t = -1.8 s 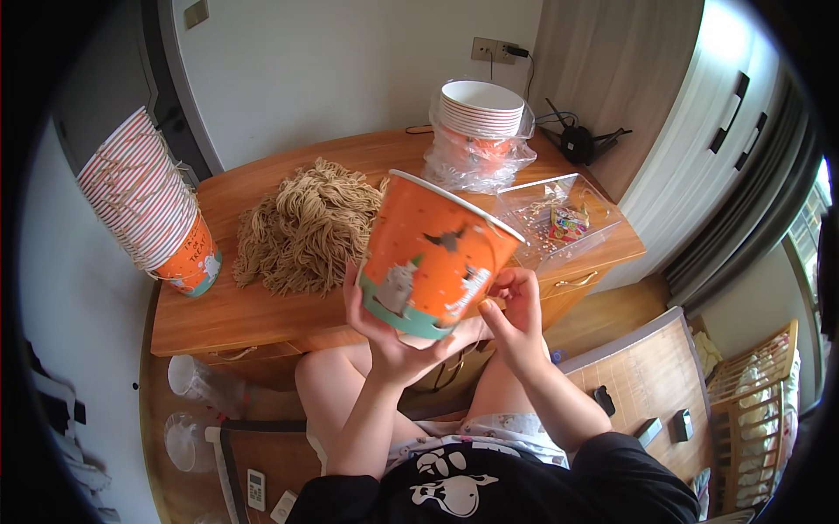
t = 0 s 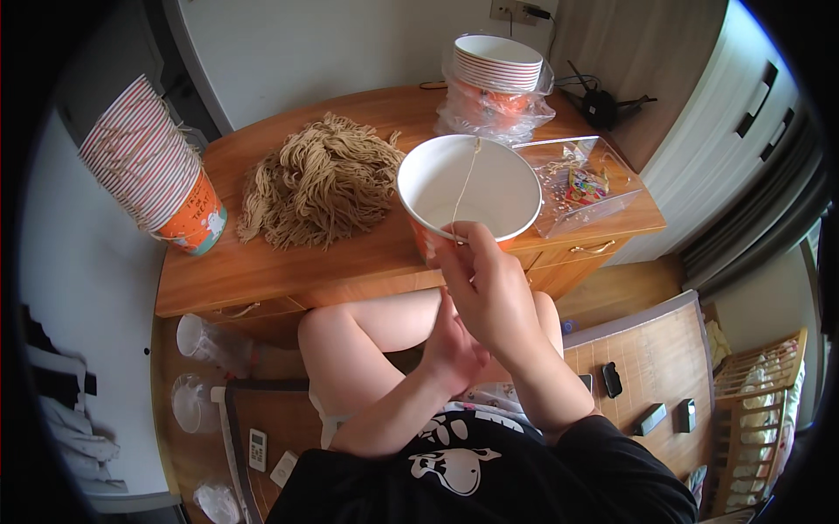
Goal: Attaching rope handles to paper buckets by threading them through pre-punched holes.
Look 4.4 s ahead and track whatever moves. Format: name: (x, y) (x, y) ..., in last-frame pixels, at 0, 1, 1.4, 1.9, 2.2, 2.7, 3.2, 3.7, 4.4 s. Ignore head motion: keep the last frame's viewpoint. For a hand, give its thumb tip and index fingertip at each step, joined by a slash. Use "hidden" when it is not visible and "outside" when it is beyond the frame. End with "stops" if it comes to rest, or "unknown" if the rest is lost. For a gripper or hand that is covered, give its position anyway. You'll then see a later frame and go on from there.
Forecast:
orange printed paper bucket: (467, 200) (477, 194) (483, 192) (464, 193) (462, 191) (455, 191) (449, 189) (454, 194) (453, 196)
tan rope handle: (458, 207) (506, 218) (554, 198) (501, 215) (491, 201) (488, 207) (481, 192) (482, 158) (431, 232)
left hand: (460, 280)/(499, 277) (463, 255)/(466, 278) (526, 265)/(523, 271) (476, 253)/(479, 256) (462, 272)/(466, 261) (454, 280)/(459, 270) (444, 274)/(444, 266) (427, 249)/(421, 253) (436, 238)/(426, 245)
right hand: (448, 255)/(453, 235) (493, 226)/(519, 187) (564, 217)/(559, 207) (490, 253)/(485, 222) (457, 286)/(435, 253) (466, 271)/(455, 243) (444, 269)/(418, 232) (469, 227)/(458, 178) (454, 213)/(417, 181)

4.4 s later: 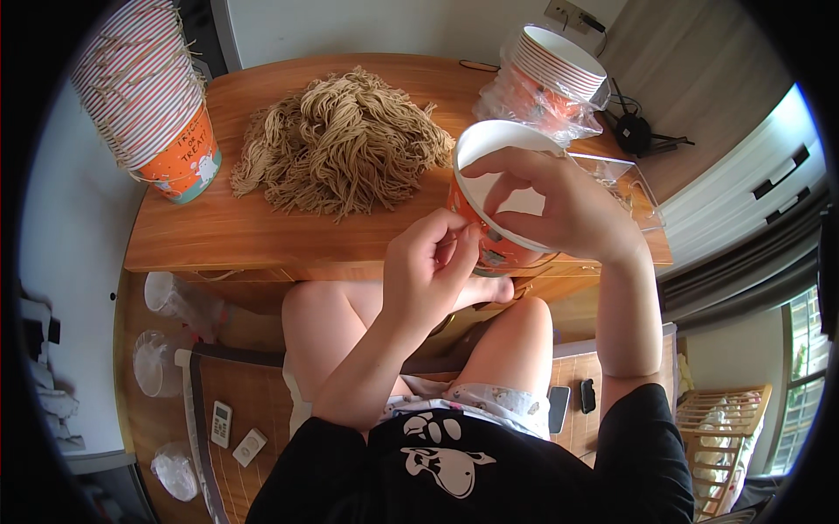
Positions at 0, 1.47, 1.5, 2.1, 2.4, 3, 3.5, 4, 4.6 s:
tan rope handle: (472, 229) (565, 242) (565, 240) (563, 240) (561, 241) (560, 239) (558, 239) (557, 194) (554, 197)
left hand: (477, 236)/(463, 242) (473, 246)/(483, 253) (472, 247)/(483, 252) (477, 265)/(482, 252) (479, 264)/(484, 253) (481, 272)/(483, 255) (472, 251)/(471, 244) (469, 253)/(464, 243) (469, 256)/(464, 244)
right hand: (508, 216)/(478, 171) (485, 283)/(507, 267) (485, 286)/(510, 268) (485, 303)/(526, 277) (475, 296)/(501, 279) (496, 282)/(520, 273) (494, 278)/(510, 265) (493, 258)/(491, 227) (491, 250)/(511, 216)

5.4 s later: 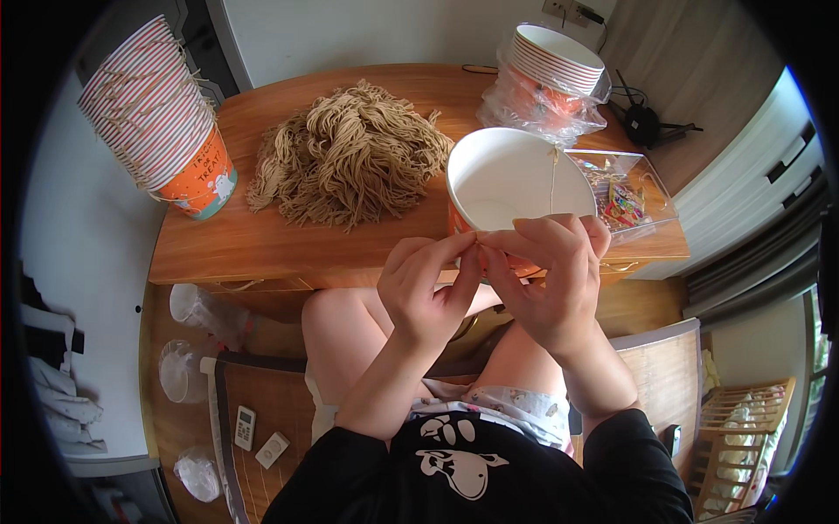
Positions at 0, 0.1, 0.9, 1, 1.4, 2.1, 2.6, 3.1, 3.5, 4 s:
tan rope handle: (551, 202) (551, 203) (551, 208) (552, 209) (551, 208) (554, 209) (553, 205) (559, 218) (572, 236) (574, 235)
left hand: (471, 251)/(465, 236) (470, 251)/(466, 237) (476, 256)/(477, 247) (476, 258)/(478, 248) (476, 256)/(473, 245) (481, 258)/(476, 247) (482, 254)/(482, 245) (489, 255)/(499, 233) (499, 249)/(513, 240) (504, 255)/(513, 239)
right hand: (495, 247)/(515, 225) (495, 247)/(513, 228) (496, 256)/(507, 225) (495, 259)/(508, 229) (502, 251)/(518, 220) (503, 251)/(513, 226) (502, 256)/(531, 216) (510, 257)/(540, 231) (502, 289)/(510, 278) (521, 295)/(546, 275)

